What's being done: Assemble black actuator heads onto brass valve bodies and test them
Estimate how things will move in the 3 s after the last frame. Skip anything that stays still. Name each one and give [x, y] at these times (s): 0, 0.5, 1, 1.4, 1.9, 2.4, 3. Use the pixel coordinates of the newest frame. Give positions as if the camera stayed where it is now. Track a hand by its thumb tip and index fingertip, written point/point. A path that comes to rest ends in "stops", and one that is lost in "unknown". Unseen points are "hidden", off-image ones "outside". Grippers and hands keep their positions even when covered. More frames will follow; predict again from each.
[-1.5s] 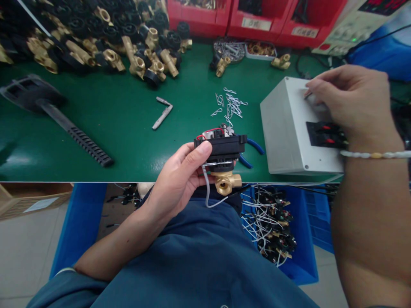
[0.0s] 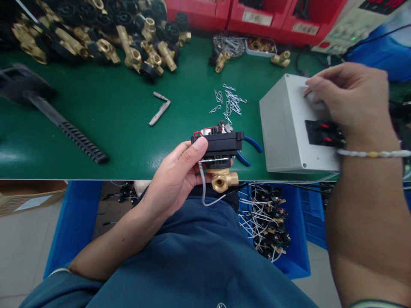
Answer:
assembled black actuator with brass valve: [216, 153] [220, 158] [217, 147] [220, 150] [211, 149] [203, 152] [178, 147]
left hand: [208, 133]/[211, 133] [231, 180]/[214, 133] [206, 134]/[212, 131] [207, 136]/[212, 130] [195, 126]/[227, 140] [187, 130]/[205, 138] [157, 145]/[154, 149]
right hand: [308, 85]/[305, 87] [314, 78]/[306, 89] [319, 76]/[307, 90] [317, 75]/[307, 91] [320, 71]/[307, 84] [249, 218]/[235, 198] [232, 196]/[227, 194]

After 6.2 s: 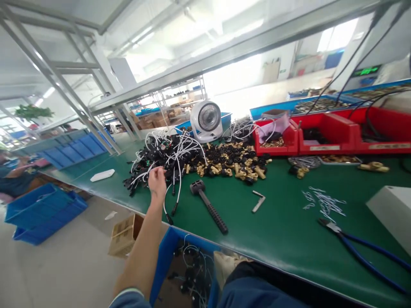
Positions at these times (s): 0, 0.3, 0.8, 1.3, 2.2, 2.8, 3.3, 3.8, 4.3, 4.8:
black actuator head with white cable: hidden hidden hidden [247, 189] [294, 212] [286, 204] [293, 212] stops
left hand: [160, 166]/[159, 166] [200, 147]/[199, 148] [179, 89]/[181, 99] [287, 129]/[280, 150] outside [354, 240]/[399, 263] outside outside outside outside

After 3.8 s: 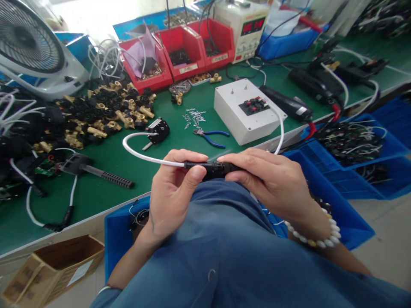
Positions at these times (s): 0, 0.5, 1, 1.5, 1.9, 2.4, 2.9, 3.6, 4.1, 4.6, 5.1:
black actuator head with white cable: [159, 131] [159, 131] [160, 130] [158, 129] [160, 130] [171, 134] [173, 151] [170, 154] stops
brass valve body with black collar: hidden hidden hidden hidden hidden hidden hidden [145, 127] [190, 172] [196, 180] [196, 175]
tester cable with black connector: [225, 169] [229, 169] [231, 168] [237, 190] [237, 190] hidden hidden hidden hidden hidden hidden
left hand: [202, 167]/[203, 159] [204, 170]/[206, 163] [207, 169]/[207, 163] [219, 210]/[223, 196] [160, 144]/[156, 140] [180, 142]/[177, 129] [171, 144]/[168, 132] [150, 126]/[147, 122] [203, 179]/[192, 157] [206, 196]/[198, 163] [191, 184]/[187, 156]
right hand: [224, 174]/[218, 161] [223, 170]/[223, 161] [224, 167]/[226, 165] [230, 161]/[225, 150] [238, 81]/[235, 74] [234, 91]/[231, 91] [235, 94]/[236, 94] [195, 169]/[193, 158] [195, 184]/[188, 157] [203, 192]/[196, 160] [199, 189]/[198, 161]

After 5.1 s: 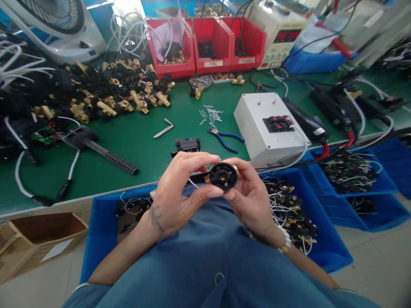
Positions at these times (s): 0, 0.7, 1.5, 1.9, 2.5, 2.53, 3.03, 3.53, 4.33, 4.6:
black actuator head with white cable: [187, 147] [185, 143] [195, 162] [203, 168] [207, 171] [207, 171] [206, 170] [184, 152] [193, 151] [193, 144]
brass valve body with black collar: [222, 177] [214, 182] [223, 183] hidden hidden hidden hidden [200, 186] [204, 178] [208, 166]
left hand: [219, 186]/[216, 155] [188, 137]/[185, 135] [215, 188]/[189, 135] [232, 197]/[196, 157] [229, 199]/[210, 169] [229, 198]/[211, 169] [226, 194]/[216, 166] [176, 157]/[180, 124] [192, 155]/[193, 123] [213, 174]/[191, 121]
right hand: [222, 193]/[226, 162] [224, 192]/[216, 171] [221, 181]/[208, 171] [220, 182]/[209, 177] [218, 184]/[209, 178] [218, 183]/[209, 178] [219, 183]/[206, 176] [207, 195]/[199, 171] [204, 182]/[201, 163] [213, 167]/[204, 155]

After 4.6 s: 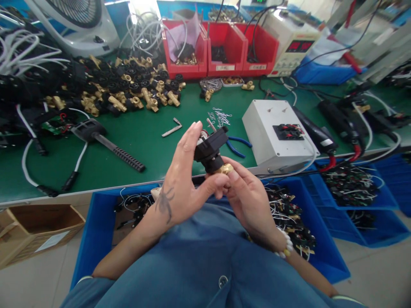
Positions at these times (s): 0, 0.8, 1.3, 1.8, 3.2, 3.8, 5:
black actuator head with white cable: [211, 145] [233, 154] [232, 159] [201, 145] [211, 157] [212, 158] [203, 148]
brass valve body with black collar: [222, 169] [241, 192] [244, 191] [209, 158] [221, 179] [221, 180] [206, 162]
blue-handled pliers: [235, 143] [235, 143] [235, 143] [235, 143] hidden hidden [335, 93]
small metal retaining pin: hidden hidden hidden [226, 124] [218, 158] [214, 166] [206, 152]
left hand: [227, 177]/[209, 123] [240, 200]/[232, 144] [244, 199]/[228, 154] [211, 163]/[193, 140] [223, 184]/[208, 145] [225, 185]/[212, 148] [209, 166]/[198, 137]
right hand: [226, 170]/[216, 158] [279, 146]/[239, 127] [267, 138]/[236, 143] [228, 125]/[228, 124] [226, 153]/[222, 152] [223, 160]/[217, 168] [272, 115]/[275, 102]

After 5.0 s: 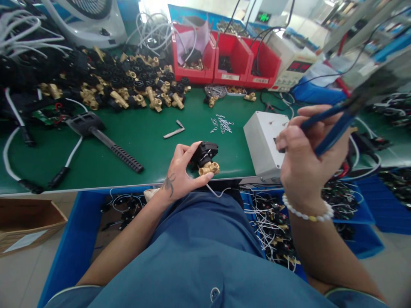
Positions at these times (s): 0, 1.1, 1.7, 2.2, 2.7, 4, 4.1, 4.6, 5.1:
black actuator head with white cable: [205, 154] [205, 155] [206, 154] [207, 155] [205, 156] [191, 155] [197, 149] stops
brass valve body with black collar: [208, 169] [208, 170] [209, 170] [209, 171] [208, 172] [199, 164] [204, 161] [203, 163] [202, 165]
blue-handled pliers: [340, 115] [232, 158] [240, 153] [249, 149] [234, 155] [228, 152] stops
black mallet: [102, 137] [102, 137] [102, 137] [102, 137] [102, 137] [158, 65] [226, 86] [300, 99] [227, 143]
small metal retaining pin: [208, 158] [210, 157] [208, 159] [209, 160] [208, 159] [201, 151] [200, 151] [200, 152] hidden
left hand: [210, 173]/[201, 142] [209, 174]/[202, 143] [210, 175]/[203, 143] [210, 175]/[204, 143] [210, 176]/[204, 144] [208, 162]/[198, 139] [206, 166]/[196, 137] [204, 166]/[194, 137] [202, 166]/[195, 138]
right hand: [280, 129]/[284, 117] [241, 157]/[237, 148] unknown

